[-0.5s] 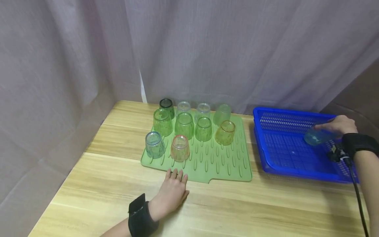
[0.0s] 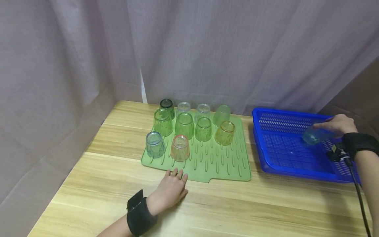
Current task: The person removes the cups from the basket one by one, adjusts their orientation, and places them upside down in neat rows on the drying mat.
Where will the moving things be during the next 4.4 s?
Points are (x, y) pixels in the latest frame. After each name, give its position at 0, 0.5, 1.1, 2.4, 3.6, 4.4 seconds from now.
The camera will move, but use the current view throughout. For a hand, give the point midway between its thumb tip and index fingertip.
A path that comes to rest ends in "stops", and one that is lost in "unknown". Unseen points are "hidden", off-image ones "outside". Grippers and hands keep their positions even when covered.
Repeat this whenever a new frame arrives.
pale green translucent cup: (317, 134) (316, 134) (314, 135) (306, 133) (298, 130) (286, 125)
right hand: (328, 126) (327, 126) (326, 126) (315, 123) (307, 124) (299, 117)

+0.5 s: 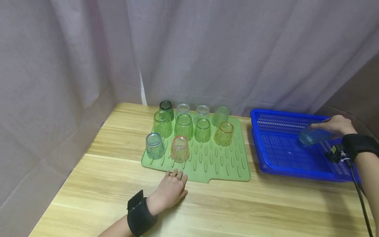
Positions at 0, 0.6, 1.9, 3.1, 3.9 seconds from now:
pale green translucent cup: (313, 134) (311, 135) (303, 133) (295, 131) (284, 125)
right hand: (324, 126) (322, 127) (312, 124) (304, 125) (296, 117)

